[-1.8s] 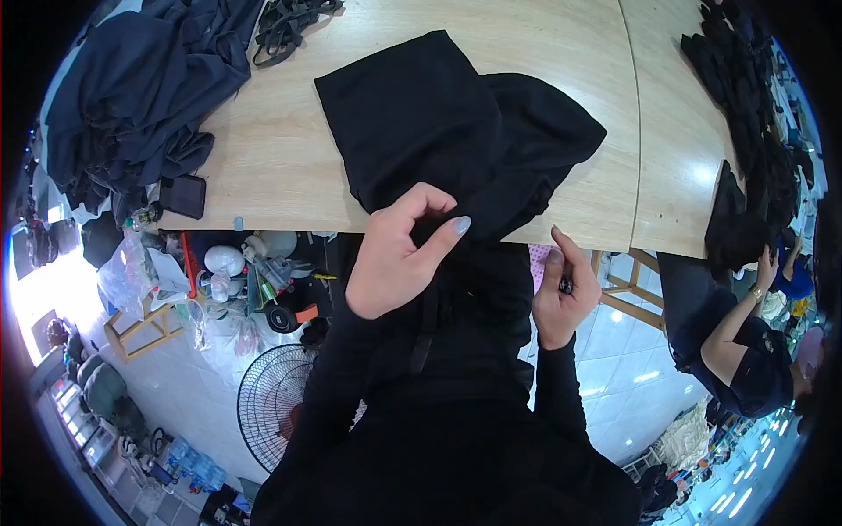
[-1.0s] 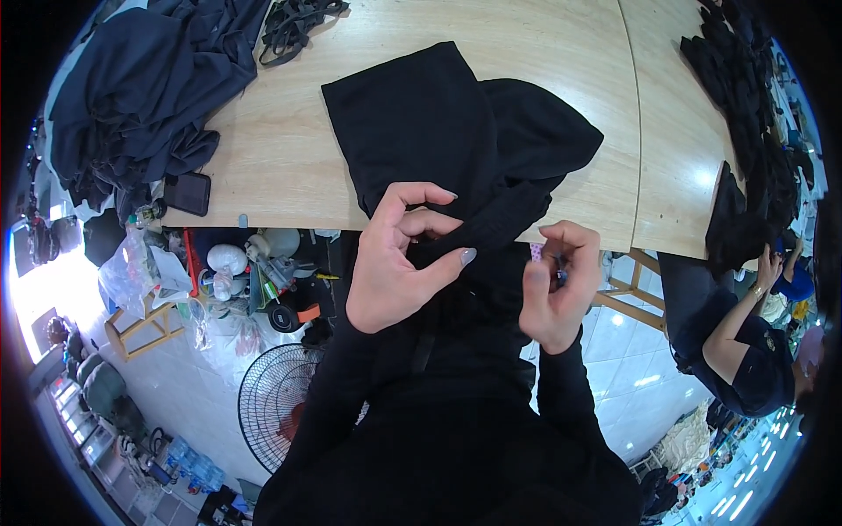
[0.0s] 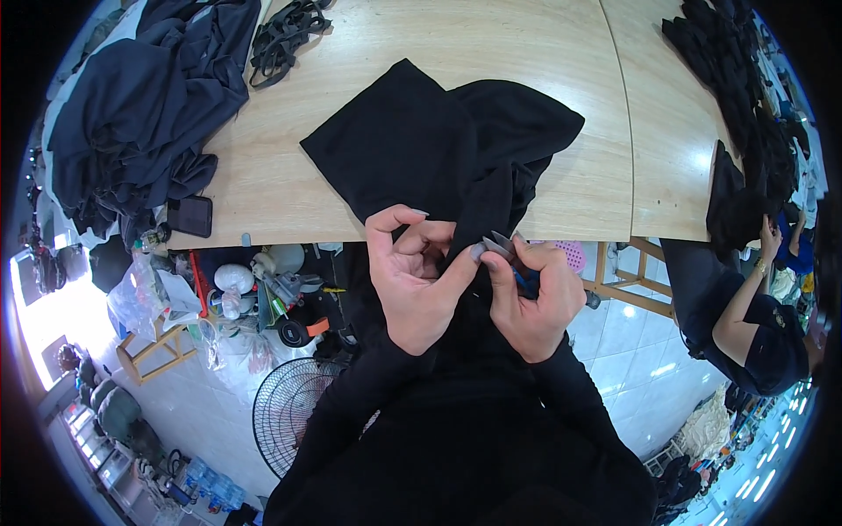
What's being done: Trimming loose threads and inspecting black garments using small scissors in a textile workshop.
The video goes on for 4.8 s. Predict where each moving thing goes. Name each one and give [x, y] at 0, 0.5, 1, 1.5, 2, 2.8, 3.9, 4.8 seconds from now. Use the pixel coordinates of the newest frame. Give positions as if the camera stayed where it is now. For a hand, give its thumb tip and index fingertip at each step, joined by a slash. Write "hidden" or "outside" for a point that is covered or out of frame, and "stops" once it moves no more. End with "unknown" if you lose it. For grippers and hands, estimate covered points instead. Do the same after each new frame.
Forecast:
small blue-handled thread snips: [509, 258] [505, 254] [505, 252] [546, 238] [527, 257] [511, 261] stops
left hand: [476, 252]/[417, 211] [469, 250]/[410, 217] [471, 250]/[412, 217] [466, 243]/[408, 213] [459, 252]/[417, 220] [466, 256]/[412, 217] [467, 263]/[418, 228] [469, 262]/[420, 223]
right hand: [481, 256]/[514, 248] [478, 256]/[509, 245] [477, 251]/[507, 245] [506, 239]/[540, 224] [506, 223]/[513, 228] [484, 265]/[518, 252] stops

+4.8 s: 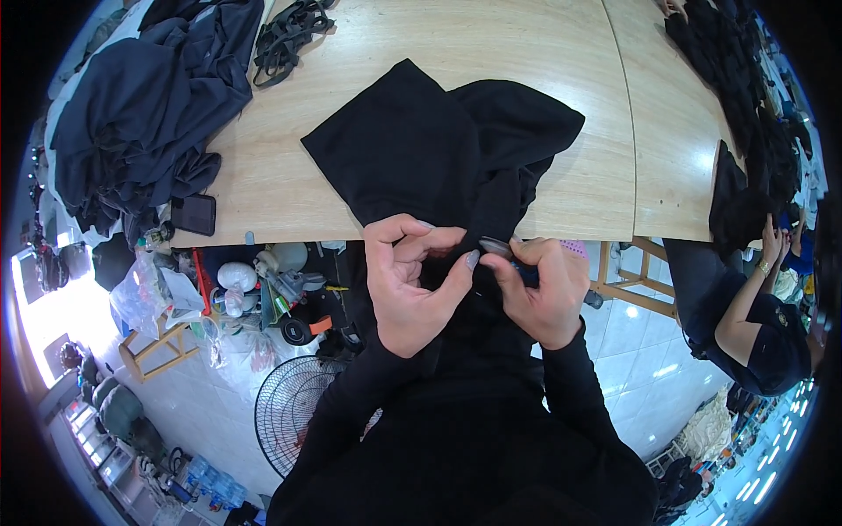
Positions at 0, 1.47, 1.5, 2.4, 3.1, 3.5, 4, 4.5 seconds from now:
black shorts: [447, 159] [481, 227] [476, 206] [451, 129] stops
small blue-handled thread snips: [509, 255] [710, 251] [699, 214] [594, 236] [586, 234] [545, 237] [541, 234] [536, 230]
left hand: [470, 261]/[421, 222] [294, 237]/[251, 211] [288, 205]/[248, 173] [343, 242]/[344, 221] [391, 239]/[403, 215] [413, 233]/[411, 227] [447, 191]/[448, 182] [438, 185]/[440, 180]
right hand: [481, 261]/[517, 251] [660, 191]/[692, 176] [664, 170]/[691, 144] [578, 218]/[582, 201] [576, 214]/[571, 189] [530, 231]/[539, 226] [529, 232]/[537, 225] [527, 230]/[535, 220]

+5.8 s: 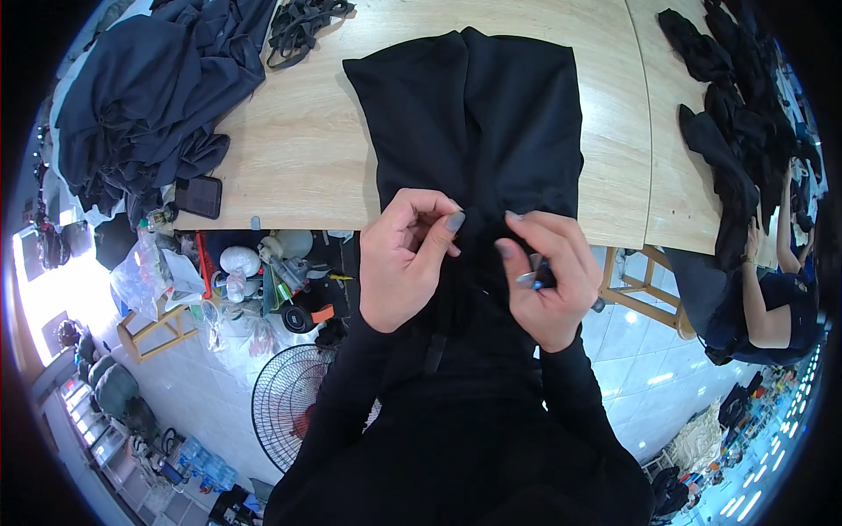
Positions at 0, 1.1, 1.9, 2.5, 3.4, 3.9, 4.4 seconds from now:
black shorts: [474, 145] [476, 152] [477, 150] [520, 135] [500, 156] [487, 165] [473, 161]
small blue-handled thread snips: [538, 275] [503, 253] [515, 249] [634, 218] [635, 255] [624, 265] [629, 258]
left hand: [455, 220]/[450, 208] [464, 236]/[455, 212] [461, 231]/[454, 211] [378, 212]/[377, 190] [307, 180]/[298, 178] [300, 209]/[288, 184] [291, 209]/[276, 177]
right hand: [512, 236]/[516, 220] [476, 251]/[512, 240] [480, 248]/[509, 240] [626, 188]/[634, 184] [624, 232]/[622, 229] [592, 255]/[610, 255] [600, 255]/[612, 248]

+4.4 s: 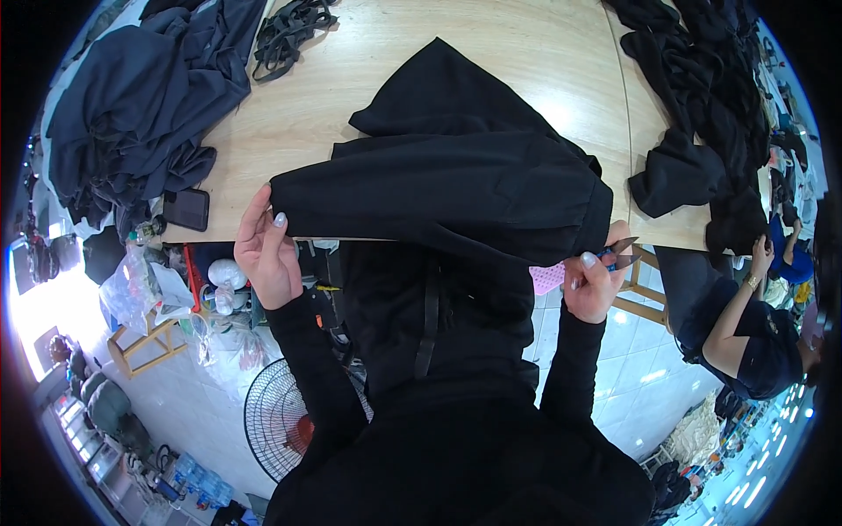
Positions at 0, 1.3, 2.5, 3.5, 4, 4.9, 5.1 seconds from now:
black shorts: [454, 168] [479, 150] [445, 178] [436, 183] [435, 182] [436, 175] [436, 175]
small blue-handled thread snips: [610, 256] [579, 236] [575, 220] [557, 249] [524, 260] [485, 255] [485, 256]
left hand: [278, 220]/[262, 188] [374, 186]/[369, 163] [411, 223]/[407, 170] [430, 214]/[379, 156] [432, 220]/[386, 166] [445, 241]/[396, 183] [446, 242]/[397, 183]
right hand: [581, 255]/[594, 247] [559, 231]/[565, 222] [566, 205]/[558, 212] [525, 235]/[522, 220] [501, 247]/[496, 229] [457, 257]/[480, 246] [458, 257]/[479, 246]

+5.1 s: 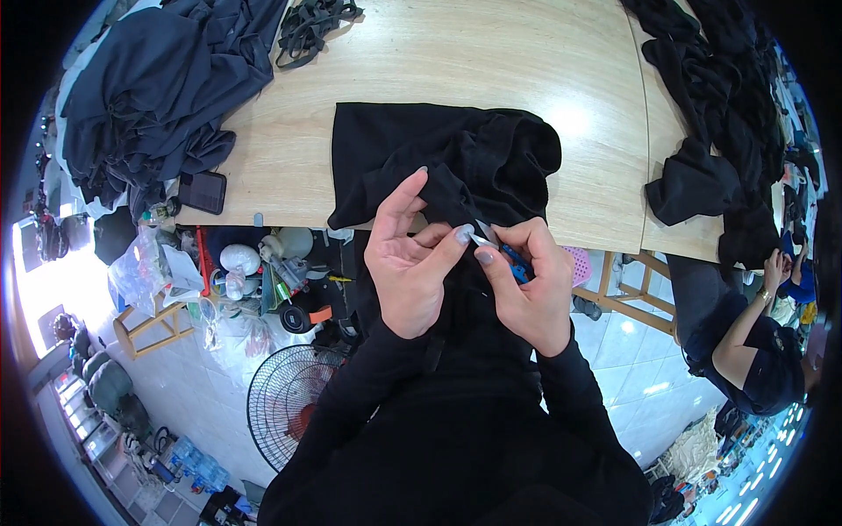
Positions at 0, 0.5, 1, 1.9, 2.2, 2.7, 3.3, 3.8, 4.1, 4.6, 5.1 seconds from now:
left hand: [465, 235]/[418, 174] [466, 237]/[422, 177] [470, 235]/[425, 171] [463, 230]/[430, 173] [464, 234]/[431, 177] [466, 236]/[431, 178] [466, 237]/[428, 180] [454, 223]/[431, 185] [456, 228]/[433, 186] stops

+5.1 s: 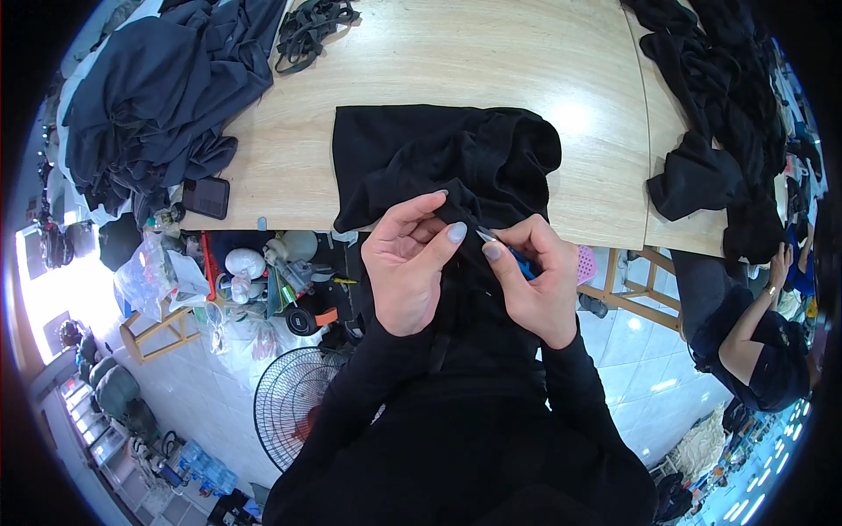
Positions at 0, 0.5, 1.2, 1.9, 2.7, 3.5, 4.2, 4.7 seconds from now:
black shorts: [458, 168] [457, 168] [458, 166] [458, 167] [460, 166] [483, 165] [491, 141] [511, 144]
small blue-handled thread snips: [508, 251] [505, 248] [514, 244] [543, 233] [511, 248] [652, 175] [589, 229] [621, 240]
left hand: [459, 233]/[437, 192] [465, 239]/[442, 195] [465, 238]/[443, 194] [469, 240]/[445, 195] [472, 243]/[458, 201] [397, 256]/[418, 239] [429, 235]/[437, 229] [452, 217]/[442, 178]
right hand: [484, 246]/[499, 243] [482, 242]/[498, 239] [492, 236]/[504, 236] [535, 222]/[536, 223] [492, 239]/[504, 237] [641, 150]/[647, 143] [588, 218]/[597, 190] [627, 228]/[631, 209]

